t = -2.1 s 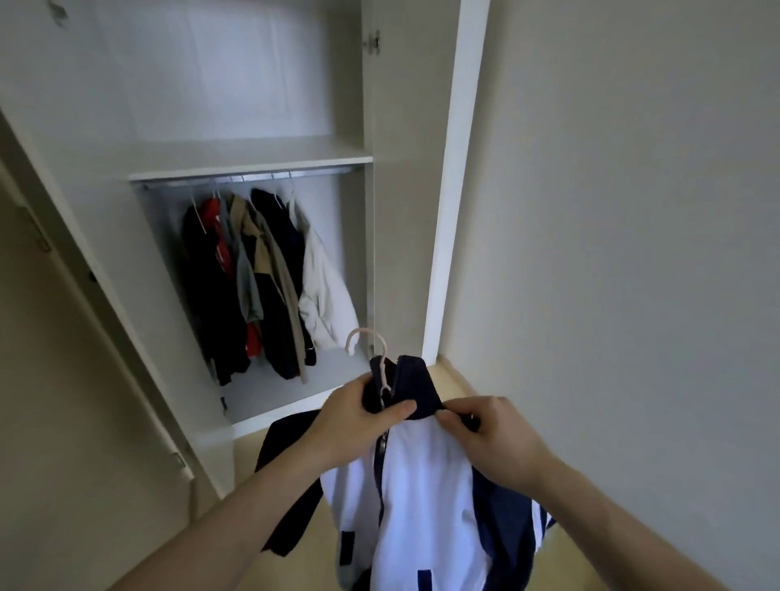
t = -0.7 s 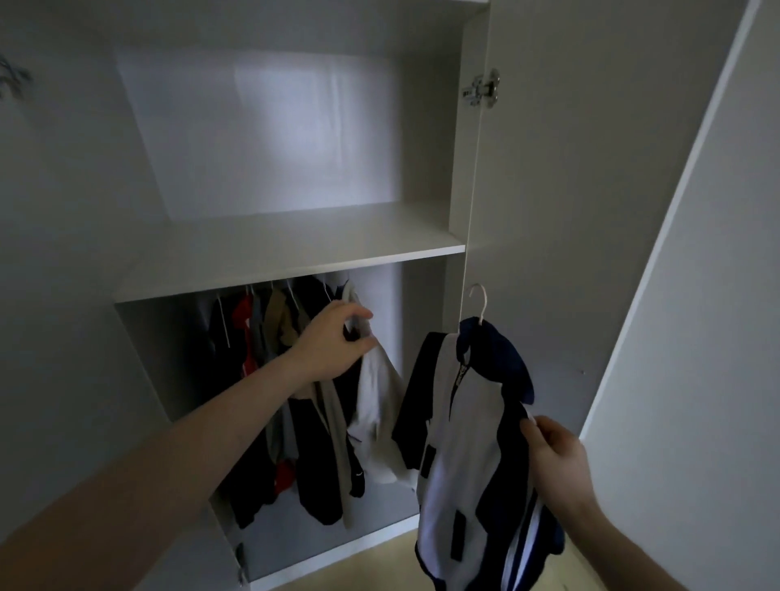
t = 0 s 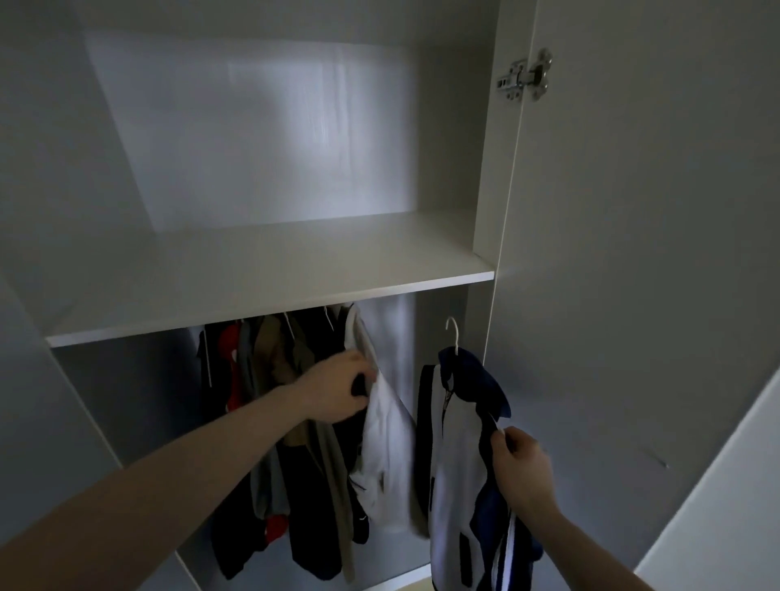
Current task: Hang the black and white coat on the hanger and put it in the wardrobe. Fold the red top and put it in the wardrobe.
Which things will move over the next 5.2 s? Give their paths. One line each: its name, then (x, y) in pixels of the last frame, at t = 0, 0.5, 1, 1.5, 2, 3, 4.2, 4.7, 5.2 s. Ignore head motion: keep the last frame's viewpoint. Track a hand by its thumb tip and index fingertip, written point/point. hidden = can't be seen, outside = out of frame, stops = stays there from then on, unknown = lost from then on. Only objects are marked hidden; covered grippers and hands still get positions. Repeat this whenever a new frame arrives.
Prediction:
black and white coat on hanger: (470, 475) (440, 406) (423, 389) (411, 388) (404, 396) (391, 390) hidden hidden hidden
left hand: (368, 399)/(375, 382) (336, 297)/(335, 286) (323, 282)/(307, 269) (324, 280)/(308, 268) (324, 282)/(309, 269) (345, 342)/(348, 319) unknown
right hand: (499, 436)/(513, 462) (448, 371)/(452, 386) (424, 338)/(427, 355) (410, 339)/(412, 350) (402, 359)/(407, 370) (430, 449)/(444, 419) unknown

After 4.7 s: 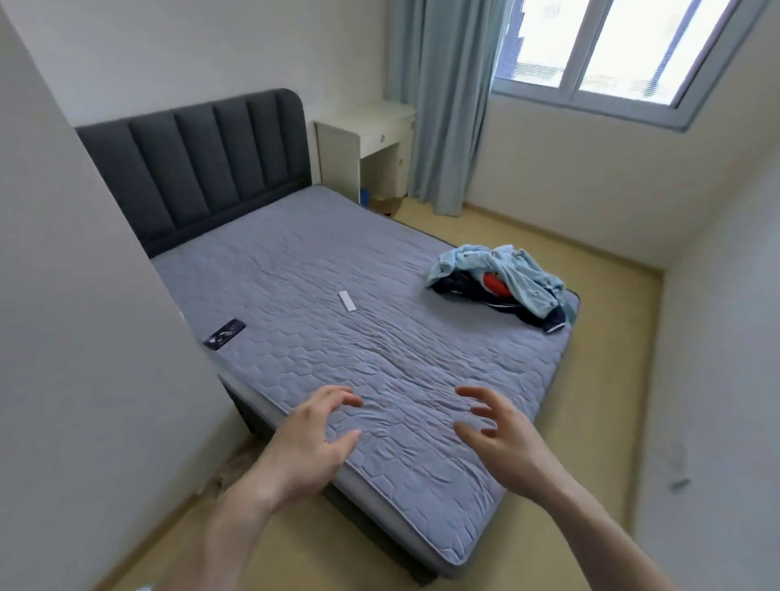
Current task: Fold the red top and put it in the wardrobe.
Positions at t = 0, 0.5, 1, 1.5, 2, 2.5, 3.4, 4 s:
light blue patterned fleece garment: (512, 271) (512, 271) (512, 271) (512, 271) (512, 271) (504, 266) (499, 264) (503, 296)
left hand: (359, 431)/(365, 408) (478, 353)/(484, 339) (582, 307)/(580, 296) (536, 277)/(535, 268) (515, 248)/(514, 239) (494, 267)/(489, 263) (479, 300)/(467, 291) (492, 341)/(488, 344)
right hand: (455, 420)/(454, 391) (570, 376)/(573, 356) (648, 317)/(646, 303) (610, 284)/(604, 273) (578, 255)/(569, 245) (521, 264)/(511, 259) (513, 261)/(515, 259) (528, 322)/(526, 323)

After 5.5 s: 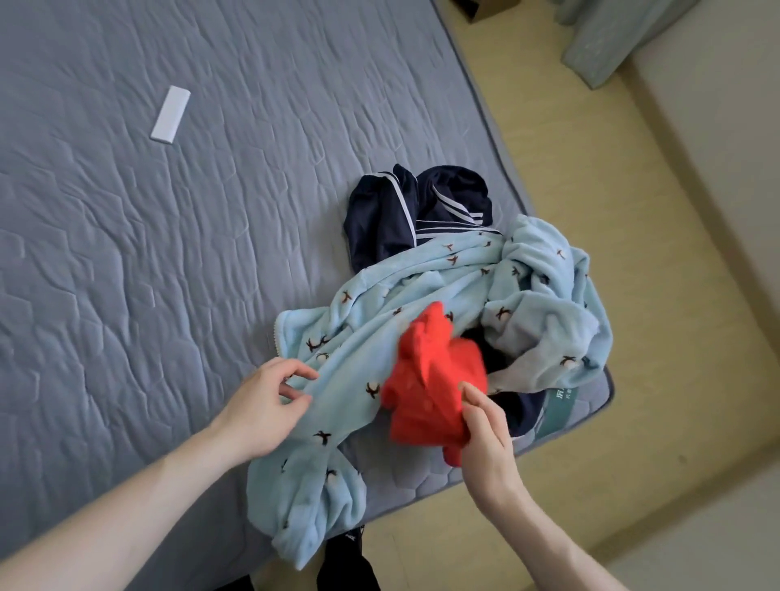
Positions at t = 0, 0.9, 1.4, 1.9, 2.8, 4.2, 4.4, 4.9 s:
red polo shirt: (433, 384) outside outside outside outside (69, 404) (77, 425) (87, 439)
left hand: (311, 393)/(319, 378) outside outside outside outside outside/(4, 559) outside outside
right hand: (461, 402)/(454, 419) outside outside outside outside (163, 446)/(164, 451) (188, 457)/(199, 464) (209, 529)/(198, 545)

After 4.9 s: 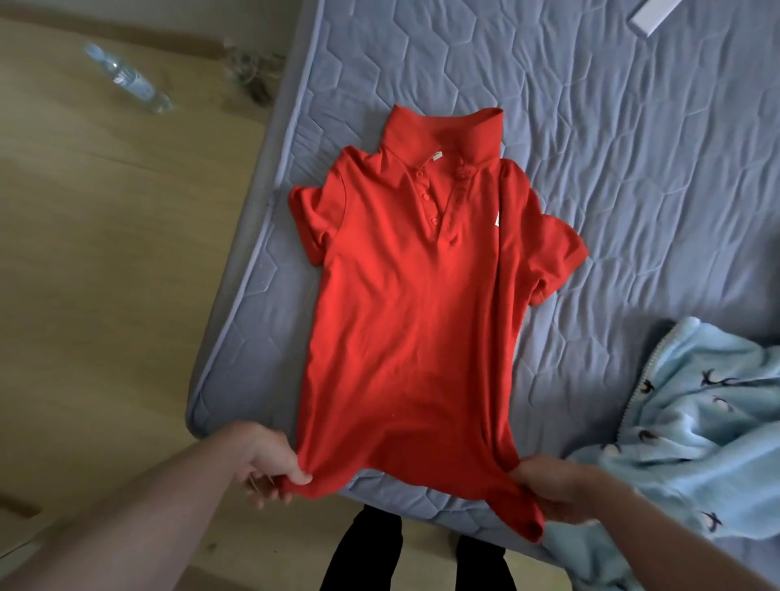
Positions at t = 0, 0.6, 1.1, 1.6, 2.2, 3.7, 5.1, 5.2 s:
red polo shirt: (418, 323) (424, 325) (433, 320) (483, 316) (482, 332) (481, 328) (475, 394) (476, 396)
left hand: (307, 481)/(287, 488) (316, 267)/(297, 263) (316, 196)/(305, 200) (504, 187)/(477, 180) (436, 352)/(414, 325) (425, 359)/(404, 308) (410, 546)/(403, 546) (407, 555)/(402, 553)
right hand: (512, 498)/(500, 506) (513, 322)/(555, 314) (577, 261)/(579, 273) (583, 295)/(622, 277) (534, 405)/(545, 377) (561, 265)/(573, 264) (516, 567)/(520, 559) (523, 585)/(527, 576)

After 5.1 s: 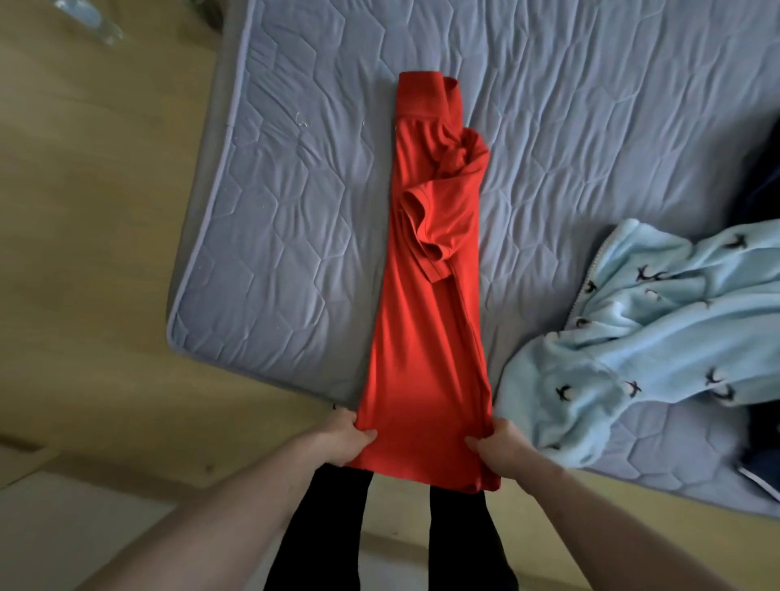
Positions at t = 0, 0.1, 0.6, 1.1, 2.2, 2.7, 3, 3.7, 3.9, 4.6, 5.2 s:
red polo shirt: (433, 299) (432, 297) (437, 223) (433, 166) (446, 216) (438, 245) (438, 244) (431, 273) (423, 307) hidden hidden
left hand: (376, 429)/(371, 431) (372, 434)/(369, 434) (360, 231)/(376, 236) (371, 93)/(383, 85) (411, 161)/(404, 162) (408, 246)/(388, 159) (404, 246)/(408, 166) (353, 268)/(375, 231) (311, 326)/(327, 262) unknown
right hand: (467, 439)/(472, 435) (472, 450)/(476, 445) (538, 224)/(516, 238) (490, 106)/(484, 104) (508, 232)/(511, 237) (465, 247)/(527, 215) (459, 248)/(521, 199) (486, 290)/(510, 240) (507, 320)/(530, 240) unknown

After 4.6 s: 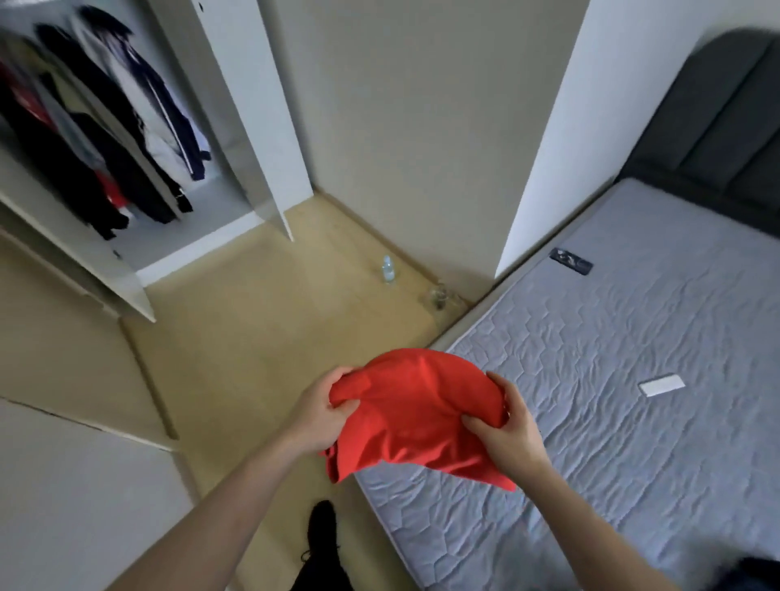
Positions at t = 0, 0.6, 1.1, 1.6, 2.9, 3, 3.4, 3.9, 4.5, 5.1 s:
red polo shirt: (419, 414) (203, 256) (135, 134) (48, 39) outside outside outside outside outside outside
left hand: (353, 404)/(361, 374) (139, 247)/(143, 221) (74, 126)/(75, 104) outside outside outside outside outside outside outside
right hand: (464, 420)/(483, 374) (249, 249)/(262, 206) (176, 131)/(182, 91) (87, 30)/outside outside outside outside outside outside outside

